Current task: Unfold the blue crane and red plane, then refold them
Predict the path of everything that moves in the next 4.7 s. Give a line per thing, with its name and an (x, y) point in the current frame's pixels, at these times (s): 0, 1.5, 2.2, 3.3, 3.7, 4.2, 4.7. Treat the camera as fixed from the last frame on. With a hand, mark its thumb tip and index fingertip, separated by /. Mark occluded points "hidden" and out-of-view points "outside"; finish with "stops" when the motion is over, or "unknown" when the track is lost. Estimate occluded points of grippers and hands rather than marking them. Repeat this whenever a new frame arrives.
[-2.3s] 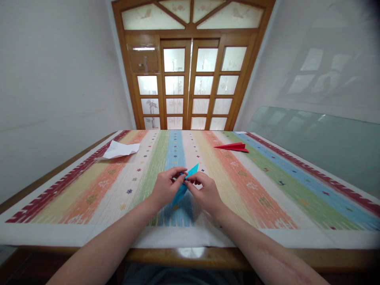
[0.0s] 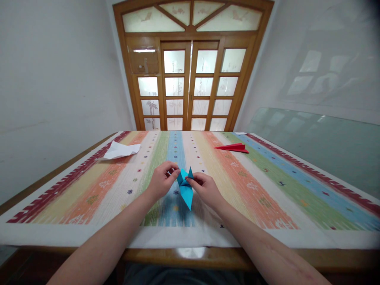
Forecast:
blue origami paper crane: (186, 184) (195, 167) (184, 168) (190, 183) (195, 175) (190, 176) (190, 173)
left hand: (179, 171)/(179, 172) (176, 175)/(179, 174) (181, 174)/(178, 165) (183, 183)/(191, 177) (177, 174)/(180, 158) (188, 182)/(186, 178) (190, 181)/(186, 177)
right hand: (188, 179)/(186, 182) (206, 164)/(206, 163) (197, 172)/(198, 169) (191, 174)/(189, 169) (201, 168)/(202, 166) (196, 173)/(202, 176) (194, 173)/(197, 166)

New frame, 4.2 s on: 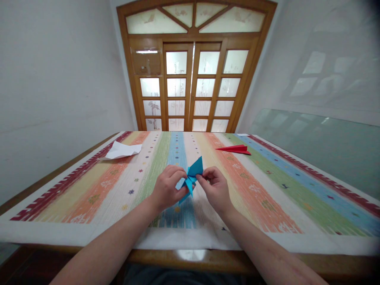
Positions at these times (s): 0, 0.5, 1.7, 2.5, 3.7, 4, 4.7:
blue origami paper crane: (191, 177) (192, 174) (191, 172) (186, 175) (187, 177) (183, 174) (191, 180)
left hand: (190, 183)/(188, 179) (191, 182)/(188, 178) (187, 178)/(188, 174) (181, 167)/(181, 169) (184, 169)/(179, 160) (181, 166)/(175, 158) (188, 177)/(186, 178)
right hand: (197, 175)/(204, 177) (196, 175)/(198, 167) (195, 176)/(197, 169) (193, 177)/(195, 172) (193, 186)/(186, 185) (200, 178)/(195, 172) (189, 184)/(186, 174)

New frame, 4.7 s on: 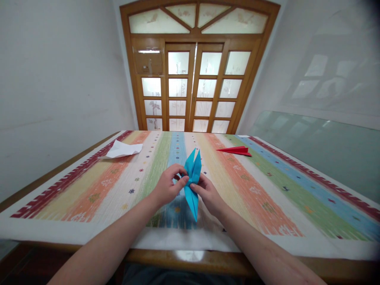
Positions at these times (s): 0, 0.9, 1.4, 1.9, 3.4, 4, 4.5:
blue origami paper crane: (192, 180) (185, 189) (183, 192) (190, 176) (188, 176) (190, 172) (190, 173)
left hand: (189, 177)/(188, 178) (183, 175)/(177, 180) (176, 164)/(172, 168) (188, 178)/(181, 179) (184, 172)/(182, 172) (184, 172)/(183, 176) (183, 173)/(182, 176)
right hand: (190, 184)/(187, 175) (185, 195)/(182, 190) (185, 196)/(188, 196) (193, 180)/(195, 183) (190, 186)/(189, 170) (190, 184)/(189, 176) (191, 182)/(190, 175)

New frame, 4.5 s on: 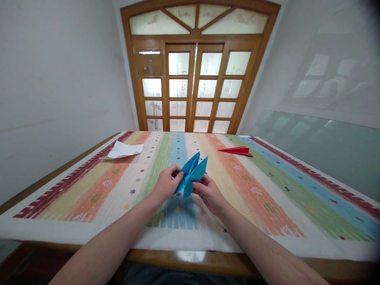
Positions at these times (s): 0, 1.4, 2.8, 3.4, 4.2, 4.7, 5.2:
blue origami paper crane: (191, 173) (182, 181) (184, 191) (186, 177) (189, 185) (197, 172) (193, 176)
left hand: (184, 173)/(183, 177) (180, 168)/(182, 174) (180, 172)/(182, 173) (180, 178)/(185, 181) (186, 186)/(192, 187) (186, 184)/(197, 179) (189, 183)/(194, 176)
right hand: (191, 183)/(191, 175) (192, 186)/(194, 183) (194, 189)/(188, 178) (201, 170)/(194, 180) (191, 183)/(192, 182) (203, 172)/(208, 173) (196, 178)/(200, 178)

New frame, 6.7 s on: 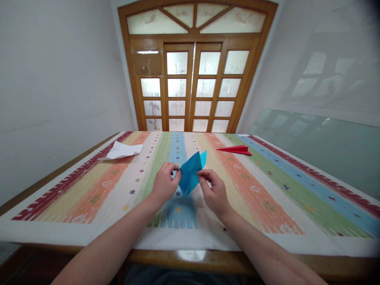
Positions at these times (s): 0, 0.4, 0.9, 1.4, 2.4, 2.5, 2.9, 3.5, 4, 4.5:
blue origami paper crane: (191, 173) (187, 169) (183, 167) (187, 168) (189, 178) (191, 179) (190, 181) (193, 171) (192, 162) (193, 163)
left hand: (179, 172)/(180, 173) (176, 167)/(177, 170) (174, 164)/(173, 167) (177, 168)/(174, 170) (177, 176)/(182, 167) (183, 181)/(187, 181) (193, 199)/(196, 194) (177, 173)/(181, 179) (168, 164)/(172, 167) (167, 161)/(166, 163)
right hand: (201, 176)/(197, 175) (202, 173)/(198, 169) (193, 184)/(195, 162) (203, 169)/(200, 165) (202, 174)/(199, 177) (201, 175)/(198, 176) (200, 175)/(199, 180) (205, 168)/(209, 178) (210, 165)/(212, 172) (213, 163)/(214, 170)

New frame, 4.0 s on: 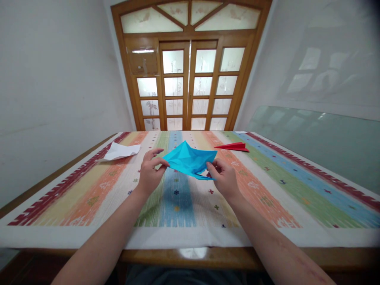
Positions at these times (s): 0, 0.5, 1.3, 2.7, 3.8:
blue origami paper crane: (189, 161) (191, 161) (192, 169) (186, 169) (185, 172)
left hand: (165, 164)/(169, 166) (165, 161)/(163, 162) (165, 174)/(173, 174) (176, 166)/(175, 159) (169, 160)/(169, 159)

